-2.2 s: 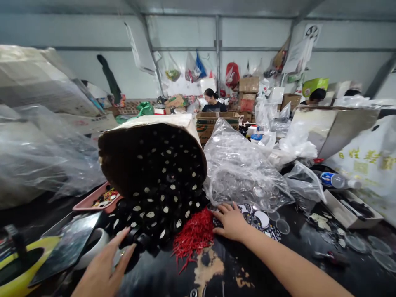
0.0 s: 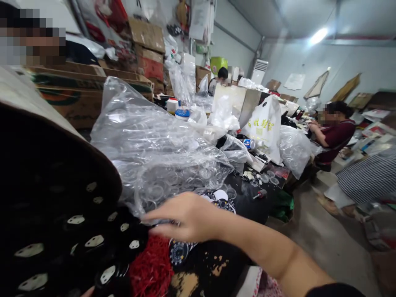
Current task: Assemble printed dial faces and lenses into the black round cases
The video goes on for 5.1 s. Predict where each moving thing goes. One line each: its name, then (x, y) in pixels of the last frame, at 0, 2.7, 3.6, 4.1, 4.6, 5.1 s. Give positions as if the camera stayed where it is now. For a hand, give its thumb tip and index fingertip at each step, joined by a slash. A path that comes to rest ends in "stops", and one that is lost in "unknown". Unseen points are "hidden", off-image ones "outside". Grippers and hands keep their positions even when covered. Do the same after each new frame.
printed dial face: hidden hidden hidden hidden (179, 287) outside

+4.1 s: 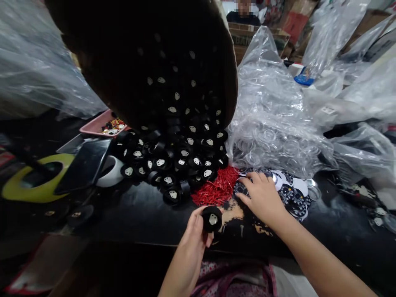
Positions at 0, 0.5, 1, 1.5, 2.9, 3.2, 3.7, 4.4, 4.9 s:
black round case: (212, 219) (218, 217) (222, 214) (226, 230) (205, 215) (207, 220) (206, 220) (218, 214) (220, 221)
printed dial face: hidden (237, 203) (226, 215) (227, 230) (205, 213) (208, 219) (207, 219) (218, 213) (223, 220)
left hand: (200, 213)/(207, 207) (208, 207)/(218, 208) (219, 215)/(220, 203) (228, 230)/(228, 216) (206, 213)/(211, 210) (206, 219)/(206, 210) (206, 221)/(206, 210) (220, 217)/(221, 207) (224, 223)/(222, 216)
right hand: (241, 189)/(241, 180) (238, 202)/(234, 189) (232, 209)/(229, 209) (233, 224)/(230, 219) (223, 211)/(224, 215) (223, 213)/(227, 218) (226, 215)/(227, 220) (226, 218)/(226, 227) (230, 225)/(233, 238)

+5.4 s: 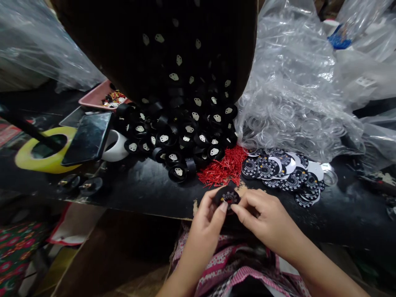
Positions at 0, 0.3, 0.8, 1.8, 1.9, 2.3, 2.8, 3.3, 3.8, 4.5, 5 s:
black round case: (227, 197) (227, 196) (233, 196) (239, 207) (236, 207) hidden hidden hidden hidden hidden hidden
black round case: (178, 172) (178, 172) (178, 172) (178, 172) (178, 172) (178, 172) (173, 184) (225, 188) (234, 194) (214, 206) (205, 202)
printed dial face: hidden hidden hidden hidden hidden hidden (253, 166) (244, 186) (238, 195) (215, 207) (206, 201)
left hand: (226, 201)/(227, 191) (229, 200)/(230, 188) (225, 194)/(230, 187) (247, 209)/(248, 190) (245, 210)/(245, 192) (158, 212)/(155, 196) (175, 183)/(169, 180) (214, 181)/(224, 175) (230, 192)/(233, 181) (218, 207)/(215, 195) (208, 198)/(210, 190)
right hand: (234, 204)/(241, 217) (234, 198)/(234, 204) (273, 152)/(265, 141) (244, 183)/(245, 203) (243, 184)/(243, 204) (213, 207)/(214, 216) (251, 166)/(251, 159) (246, 182)/(240, 183) (238, 188)/(244, 192) (239, 189)/(235, 192) (225, 190)/(227, 194)

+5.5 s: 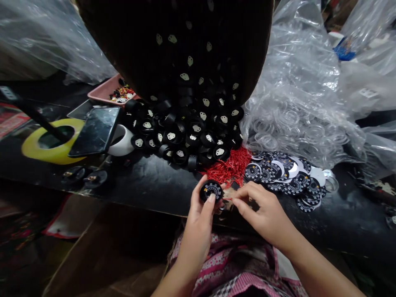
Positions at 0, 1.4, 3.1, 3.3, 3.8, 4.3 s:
black round case: (212, 192) (229, 206) (236, 195) (236, 196) (238, 200) (239, 194)
printed dial face: (212, 191) hidden hidden (233, 196) (237, 200) (238, 194)
red pointer needle: (228, 197) hidden hidden hidden (236, 199) (237, 194)
left hand: (215, 193)/(209, 179) (232, 210)/(230, 196) (232, 199)/(234, 191) (228, 195)/(232, 191) (237, 195)/(240, 192) (229, 190)/(239, 190)
right hand: (233, 199)/(233, 205) (237, 208)/(243, 224) (240, 200)/(238, 205) (240, 197)/(238, 204) (266, 140)/(262, 136) (260, 142)/(253, 133)

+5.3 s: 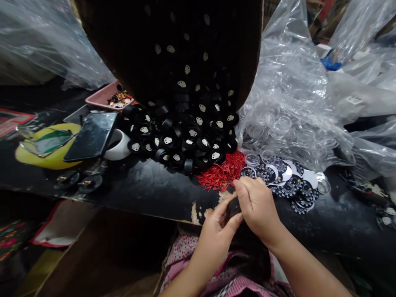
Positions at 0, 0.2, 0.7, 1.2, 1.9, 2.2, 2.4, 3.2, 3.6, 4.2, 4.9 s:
black round case: (235, 208) (227, 210) hidden hidden hidden hidden hidden hidden hidden hidden hidden
black round case: (189, 166) (189, 166) (187, 168) (210, 196) (211, 199) (212, 199) (215, 199) (224, 195) (230, 201) (225, 210) (215, 207)
printed dial face: hidden hidden hidden hidden (256, 175) (257, 177) (264, 174) (241, 197) (234, 202) (228, 210) (216, 208)
clear round lens: (236, 205) (229, 208) hidden hidden hidden hidden hidden hidden hidden hidden hidden
left hand: (245, 208)/(243, 191) (231, 219)/(231, 201) (192, 174)/(184, 164) (203, 202)/(202, 184) (203, 194)/(210, 186) (200, 192)/(213, 190) (208, 193)/(215, 187) (217, 192)/(222, 182) (228, 200)/(230, 188) (229, 213)/(232, 199) (217, 207)/(217, 196)
right hand: (234, 180)/(238, 199) (227, 187)/(231, 206) (212, 205)/(215, 215) (212, 194)/(219, 197) (252, 175)/(250, 170) (260, 170)/(255, 163) (267, 168)/(262, 164) (244, 191)/(233, 185) (236, 194)/(235, 195) (232, 211)/(230, 201) (239, 189)/(239, 192)

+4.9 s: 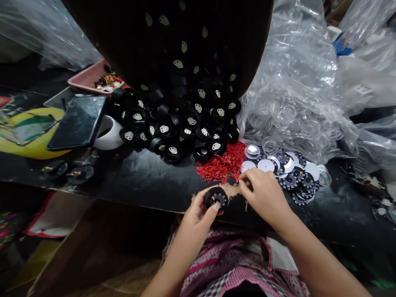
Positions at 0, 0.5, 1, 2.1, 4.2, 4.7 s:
black round case: (216, 199) (212, 189) (210, 187) (223, 192) hidden (237, 197)
printed dial face: (217, 200) (213, 189) (211, 186) (227, 192) hidden hidden
left hand: (218, 199)/(218, 188) (213, 188)/(215, 179) (211, 186)/(216, 180) (226, 195)/(223, 187) unknown
right hand: (241, 181)/(240, 184) (232, 181)/(233, 184) (230, 188)/(233, 191) (233, 195)/(235, 205) (246, 174)/(239, 164) (245, 176)/(241, 193)

